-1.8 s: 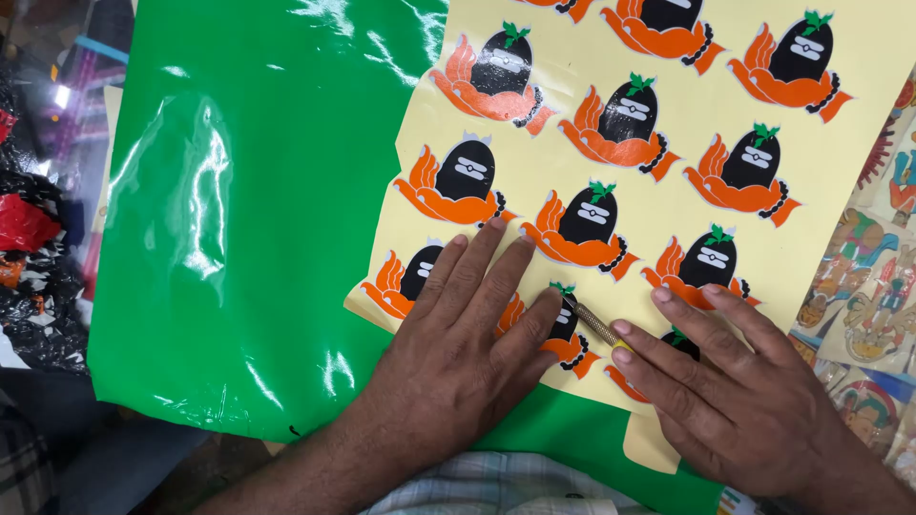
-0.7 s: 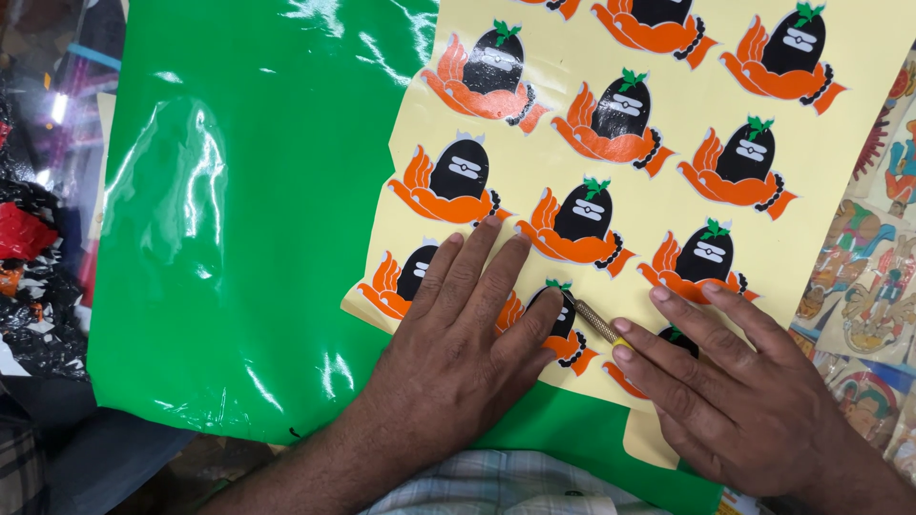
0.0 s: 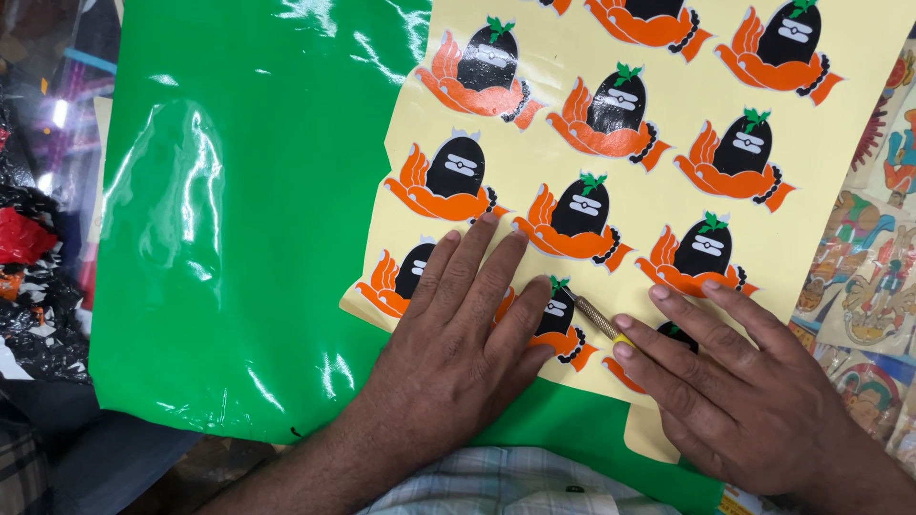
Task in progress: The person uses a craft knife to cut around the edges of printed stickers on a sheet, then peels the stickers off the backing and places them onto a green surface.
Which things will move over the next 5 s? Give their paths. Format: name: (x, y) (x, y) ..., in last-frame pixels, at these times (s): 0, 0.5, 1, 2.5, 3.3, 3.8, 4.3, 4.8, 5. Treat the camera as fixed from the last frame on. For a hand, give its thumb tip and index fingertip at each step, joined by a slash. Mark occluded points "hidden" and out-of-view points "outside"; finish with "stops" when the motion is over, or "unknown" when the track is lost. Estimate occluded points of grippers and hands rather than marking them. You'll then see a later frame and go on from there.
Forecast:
left hand: (550, 356)/(539, 283) (547, 352)/(556, 280) (552, 356)/(555, 288) (549, 350)/(540, 285) (547, 348)/(535, 285) (547, 348)/(537, 285) (548, 345)/(538, 283) (545, 345)/(546, 271) (543, 339)/(550, 266)
right hand: (659, 390)/(628, 347) (653, 392)/(629, 340) (658, 389)/(628, 342) (664, 371)/(626, 336) (668, 370)/(626, 333) (664, 371)/(624, 332) (665, 374)/(625, 333) stops

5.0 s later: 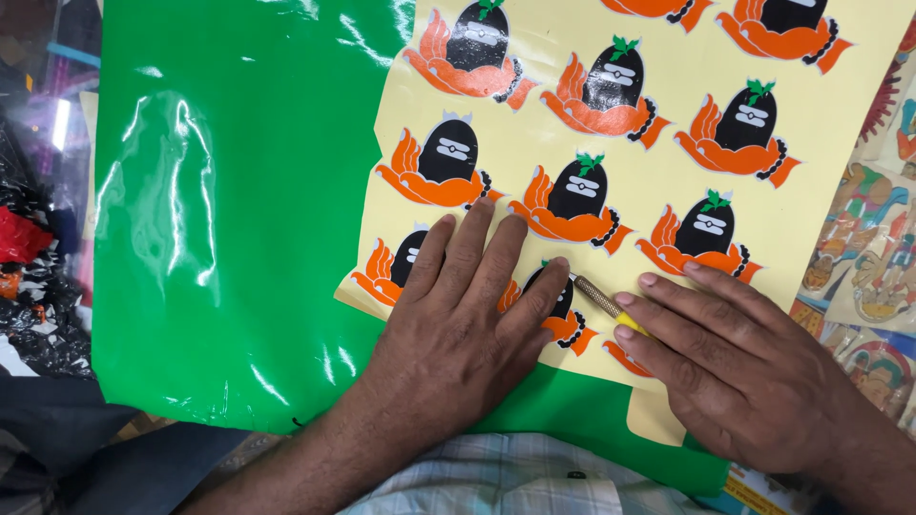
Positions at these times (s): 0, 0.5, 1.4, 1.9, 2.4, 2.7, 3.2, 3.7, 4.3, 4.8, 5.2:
yellow craft knife: (625, 319) (666, 326) (697, 347) outside outside outside outside outside outside outside outside
cream sheet of orange and black stickers: (598, 142) (598, 142) (598, 142) (598, 142) (602, 166) (567, 189) (567, 217) stops
left hand: (546, 335)/(553, 260) (557, 342)/(557, 262) (555, 353)/(584, 270) (429, 348)/(397, 381) (552, 419)/(502, 302) (568, 414)/(496, 286) outside outside outside outside outside
right hand: (667, 376)/(631, 331) (698, 379)/(670, 331) (703, 377)/(682, 324) outside outside outside outside outside outside outside outside

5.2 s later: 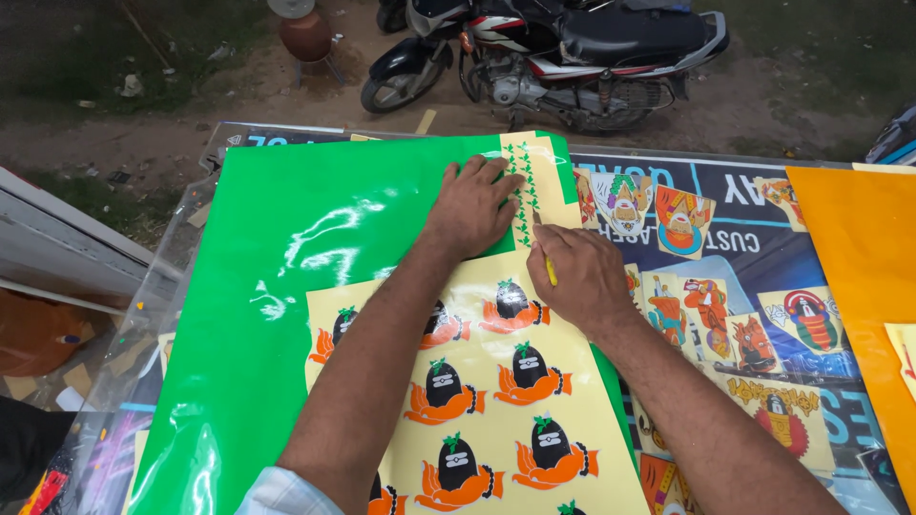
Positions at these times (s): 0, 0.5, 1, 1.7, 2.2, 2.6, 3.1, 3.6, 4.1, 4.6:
yellow craft knife: (548, 262) (548, 263) (548, 261) (548, 259) (555, 251) (554, 393) (515, 514) (510, 496) outside (462, 509)
cream sheet of orange and black stickers: (451, 432) (451, 432) (451, 432) (451, 432) (451, 432) (451, 432) (437, 389) (472, 384) (477, 376) (473, 386)
small green leaf sticker: hidden (536, 203) (537, 202) (536, 201) (540, 189) (509, 313) (460, 451) (463, 434) (406, 480) (412, 491)
left hand: (513, 204)/(517, 178) (510, 210)/(531, 189) (509, 213)/(532, 201) (510, 215)/(533, 204) (508, 202)/(525, 168) (415, 278)/(412, 251) outside/(372, 472) outside/(414, 452) outside/(350, 493) outside/(347, 490)
right hand: (538, 245)/(539, 230) (538, 247)/(540, 229) (540, 245)/(542, 227) (540, 244)/(542, 224) (542, 242)/(546, 224) (547, 412)/(538, 383) outside outside/(501, 512) outside outside

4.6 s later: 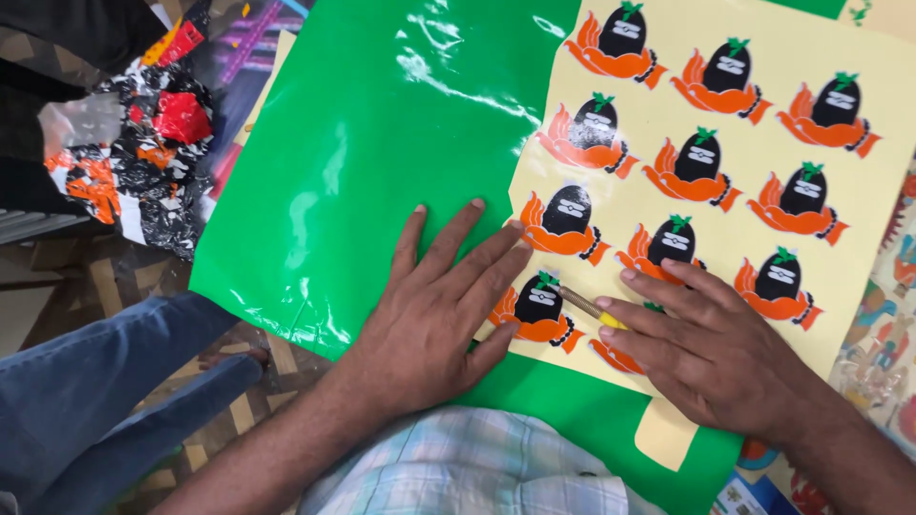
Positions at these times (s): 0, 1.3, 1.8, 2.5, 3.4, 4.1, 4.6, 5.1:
right hand: (640, 362)/(608, 332) (649, 374)/(610, 319) (654, 375)/(612, 319) (655, 360)/(617, 326) (656, 361)/(621, 330) (644, 361)/(614, 325) stops

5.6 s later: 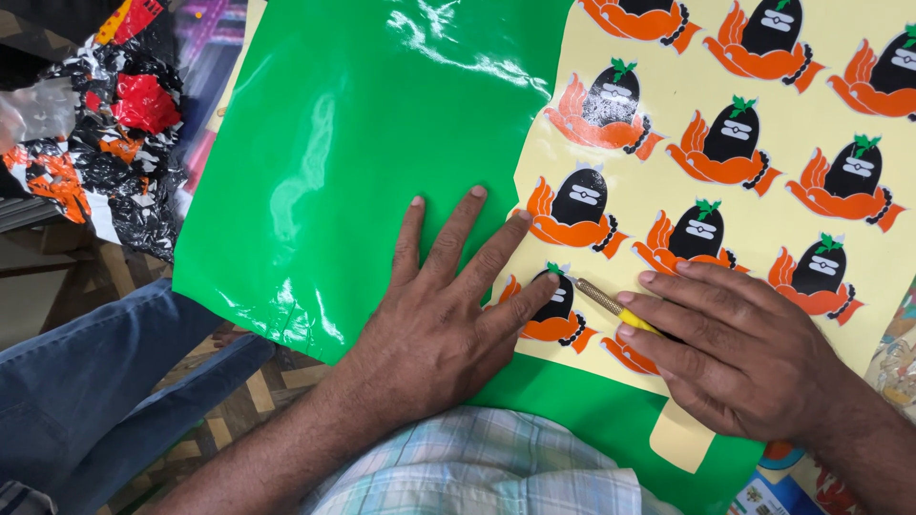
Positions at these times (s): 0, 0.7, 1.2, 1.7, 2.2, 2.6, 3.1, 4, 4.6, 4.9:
yellow craft knife: (630, 318) (633, 321) (633, 320) (631, 320) (633, 319) (632, 317) (632, 316) (635, 316) (648, 305) (649, 305)
small green leaf sticker: (555, 269) hidden hidden (564, 273) (575, 273) (578, 272) (573, 271) (580, 272) (564, 264) (561, 273)
left hand: (513, 337)/(543, 281) (544, 285)/(551, 270) (534, 280)/(549, 265) (550, 290)/(562, 254) (562, 310)/(563, 268) (557, 298)/(559, 271) (556, 285)/(560, 264) (555, 293)/(580, 249) (550, 325)/(580, 287) (546, 340)/(576, 307)
right hand: (660, 364)/(630, 327) (661, 364)/(632, 329) (662, 364)/(636, 329) (662, 365)/(633, 328) (662, 365)/(635, 327) (660, 362)/(635, 325) (662, 357)/(640, 328) (662, 360)/(639, 326) (683, 354)/(656, 317) (695, 338)/(669, 311)

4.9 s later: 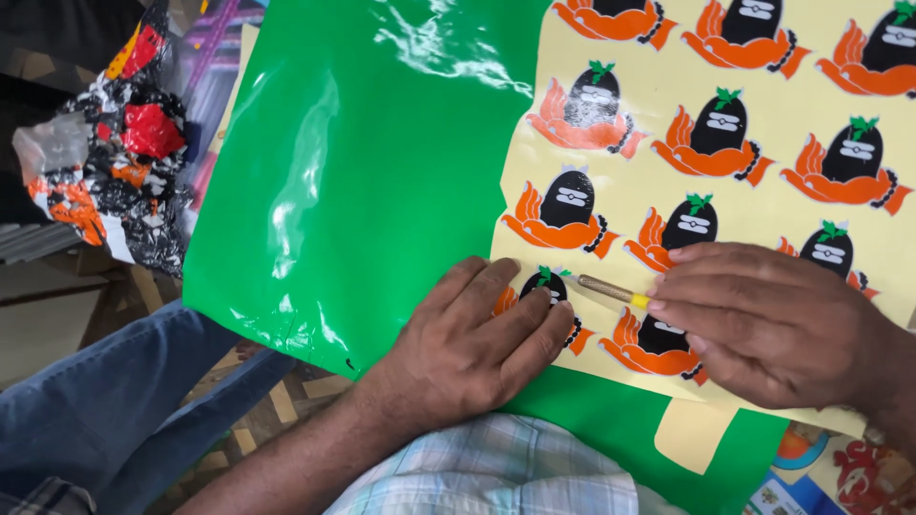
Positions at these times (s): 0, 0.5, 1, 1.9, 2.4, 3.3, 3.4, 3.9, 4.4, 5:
yellow craft knife: (641, 302) (633, 299) (632, 296) (628, 293) (626, 290) (668, 328) (674, 334) (689, 333) (664, 294) (661, 288)
left hand: (536, 341)/(563, 306) (535, 342)/(554, 310) (534, 340)/(547, 309) (540, 337)/(530, 320) (540, 336)/(532, 318) (541, 340)/(523, 305) (544, 333)/(515, 289) (542, 319)/(520, 276) (549, 332)/(546, 270) (551, 322)/(544, 274)
right hand: (690, 333)/(661, 307) (684, 323)/(653, 303) (682, 318)/(650, 297) (683, 318)/(643, 297) (687, 326)/(646, 293) (694, 342)/(702, 322) (698, 348)/(709, 338) (705, 359)/(705, 333) (682, 308)/(672, 280) (671, 298)/(662, 272)

